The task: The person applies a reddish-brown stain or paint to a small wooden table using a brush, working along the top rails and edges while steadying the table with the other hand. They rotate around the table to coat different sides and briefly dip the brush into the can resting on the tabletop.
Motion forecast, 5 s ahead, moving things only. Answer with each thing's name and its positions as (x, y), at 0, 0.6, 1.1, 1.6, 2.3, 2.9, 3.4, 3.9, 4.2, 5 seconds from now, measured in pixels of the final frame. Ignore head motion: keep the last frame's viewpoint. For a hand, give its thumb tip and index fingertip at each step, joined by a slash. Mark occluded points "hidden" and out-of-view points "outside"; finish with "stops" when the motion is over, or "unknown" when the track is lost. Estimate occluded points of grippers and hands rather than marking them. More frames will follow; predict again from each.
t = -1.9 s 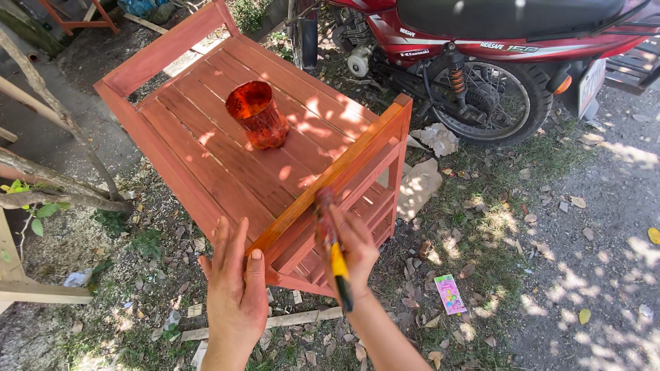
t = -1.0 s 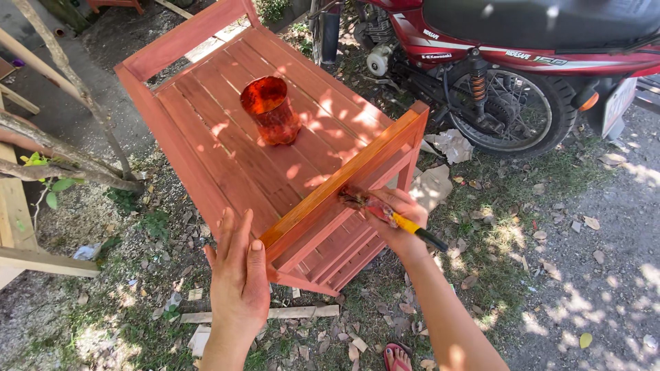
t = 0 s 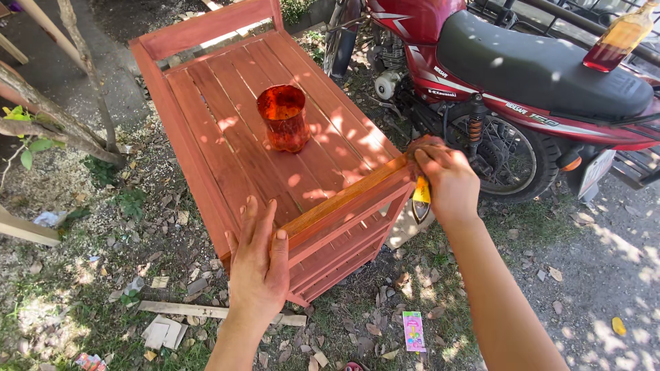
paintbrush with yellow and black handle: (422, 177) (302, 254) (229, 326) (282, 312) (285, 297) (276, 315) (277, 320) (278, 319) (291, 323) (268, 319)
left hand: (278, 233)/(272, 204) (196, 270)/(195, 237) (131, 314)/(129, 280) (133, 331)/(136, 296) (153, 326)/(156, 292) (177, 314)/(180, 281) (185, 320)/(188, 289) (189, 319)/(192, 287) (181, 318)/(184, 288) (184, 322)/(189, 292)
right hand: (425, 171)/(415, 151) (310, 248)/(301, 227) (224, 311)/(215, 283) (284, 310)/(283, 299) (277, 297)/(278, 290) (282, 303)/(283, 300) (282, 311)/(281, 306) (275, 320)/(281, 306) (283, 317)/(284, 312) (279, 304)/(276, 301)

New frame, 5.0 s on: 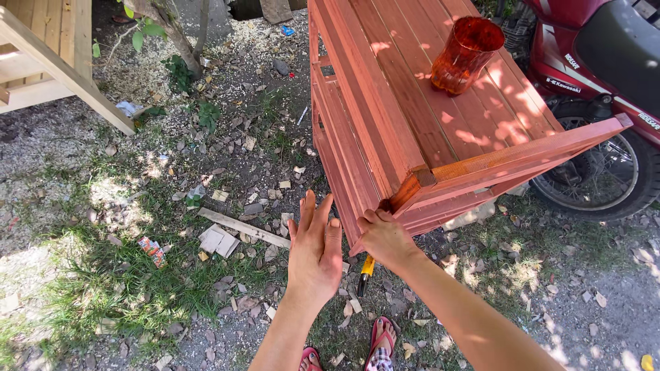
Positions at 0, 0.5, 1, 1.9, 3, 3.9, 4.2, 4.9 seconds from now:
paintbrush with yellow and black handle: (373, 247) (415, 238) (416, 247) (493, 230) (500, 236) (450, 218) (476, 214) (441, 226)
left hand: (332, 220)/(327, 197) (343, 211)/(338, 187) (350, 209)/(346, 185) (348, 218)/(346, 195) (347, 225)/(347, 204) (380, 224)/(378, 202) (368, 224)/(367, 203) (341, 226)/(344, 201)
right hand: (387, 237)/(384, 234) (410, 230)/(409, 223) (403, 246)/(392, 230) (456, 209)/(479, 207) (463, 225)/(489, 226) (437, 198)/(447, 200) (447, 197)/(462, 205) (419, 214)/(421, 215)

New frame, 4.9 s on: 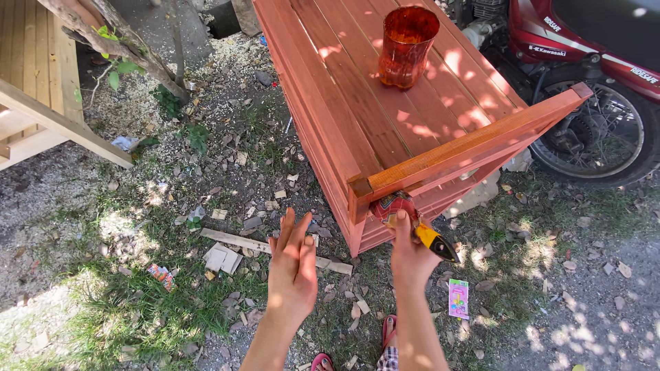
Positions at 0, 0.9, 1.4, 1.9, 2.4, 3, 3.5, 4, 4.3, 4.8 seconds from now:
paintbrush with yellow and black handle: (414, 225) (465, 187) (534, 158) (514, 194) (533, 182) (513, 187) (512, 180) (513, 177) (499, 175) (529, 171)
left hand: (306, 241)/(308, 215) (364, 241)/(361, 211) (437, 208)/(419, 175) (453, 196)/(430, 163) (452, 200)/(431, 169) (458, 195)/(436, 165) (457, 194)/(435, 165) (464, 194)/(443, 164) (465, 197)/(443, 165) (447, 208)/(429, 178)
right hand: (389, 216)/(394, 216) (454, 182)/(464, 183) (512, 158)/(518, 158) (515, 195)/(513, 168) (535, 186)/(517, 168) (514, 190)/(504, 168) (525, 183)/(508, 159) (520, 179)/(507, 154) (517, 176)/(506, 146) (518, 176)/(523, 150)

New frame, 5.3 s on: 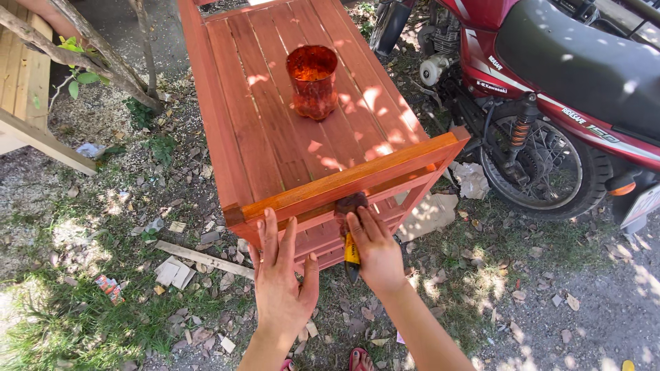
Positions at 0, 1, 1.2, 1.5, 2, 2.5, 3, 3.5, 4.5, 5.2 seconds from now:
paintbrush with yellow and black handle: (352, 235) (321, 276) (314, 278) (348, 258) (279, 281) (375, 248) (324, 270) (288, 290) (343, 275) (313, 264)
left hand: (311, 257)/(289, 219) (222, 264)/(210, 232) (220, 266)/(211, 237) (224, 272)/(216, 242) (211, 266)/(206, 236) (214, 260)/(211, 230) (220, 258)/(217, 227) (225, 252)/(222, 221) (224, 252)/(222, 221) (219, 249)/(218, 220)
right hand: (356, 243)/(353, 211) (309, 275)/(323, 251) (302, 270)/(315, 249) (326, 249)/(340, 235) (282, 261)/(297, 248) (352, 240)/(368, 232) (308, 265)/(312, 251) (293, 271)/(301, 253) (325, 251)/(352, 257) (315, 239)/(344, 247)

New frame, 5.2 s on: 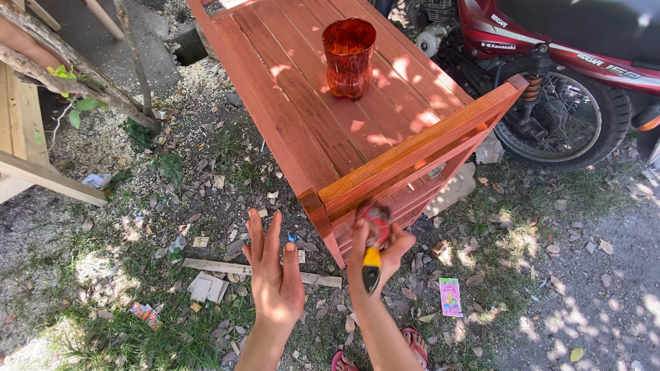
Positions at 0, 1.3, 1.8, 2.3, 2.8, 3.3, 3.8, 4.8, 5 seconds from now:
paintbrush with yellow and black handle: (373, 245) (381, 252) (361, 258) (356, 262) (380, 247) (364, 252) (454, 194) (463, 194) (485, 178)
left hand: (287, 243)/(276, 215) (279, 248)/(268, 217) (275, 247)/(266, 217) (284, 249)/(272, 220) (287, 251)/(274, 221) (286, 249)/(274, 220) (300, 247)/(287, 215) (378, 222)/(361, 187) (373, 223)/(357, 189)
right hand: (370, 219)/(401, 223) (361, 243)/(381, 242) (348, 243)/(367, 242) (349, 240)/(368, 238) (362, 235)/(380, 237) (361, 229)/(381, 229) (449, 171)/(464, 177) (452, 175)/(465, 183) (475, 164)/(486, 177)

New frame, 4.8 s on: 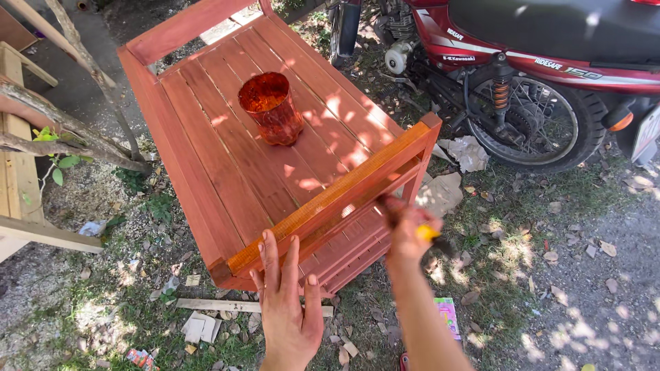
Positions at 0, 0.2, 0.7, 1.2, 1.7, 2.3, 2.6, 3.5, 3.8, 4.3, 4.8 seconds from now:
paintbrush with yellow and black handle: (416, 226) (438, 206) (444, 203) (429, 209) (443, 193) (396, 231) (369, 259) (414, 232) (453, 197) (427, 215) (383, 250)
left hand: (309, 276)/(291, 239) (307, 275)/(290, 240) (313, 273)/(295, 237) (313, 277)/(297, 239) (309, 289)/(293, 250) (286, 299)/(272, 261) (271, 312)/(256, 273) (293, 306)/(280, 267) (318, 300)/(303, 260) (343, 282)/(324, 244) (339, 282)/(316, 244)
right hand: (402, 207)/(418, 214) (426, 192)/(441, 204) (432, 180)/(436, 192) (425, 183)/(439, 188) (426, 176)/(446, 181) (380, 218)/(399, 218) (366, 227)/(388, 228) (408, 204)/(420, 211) (443, 176)/(441, 181) (426, 180)/(413, 183) (382, 212)/(393, 214)

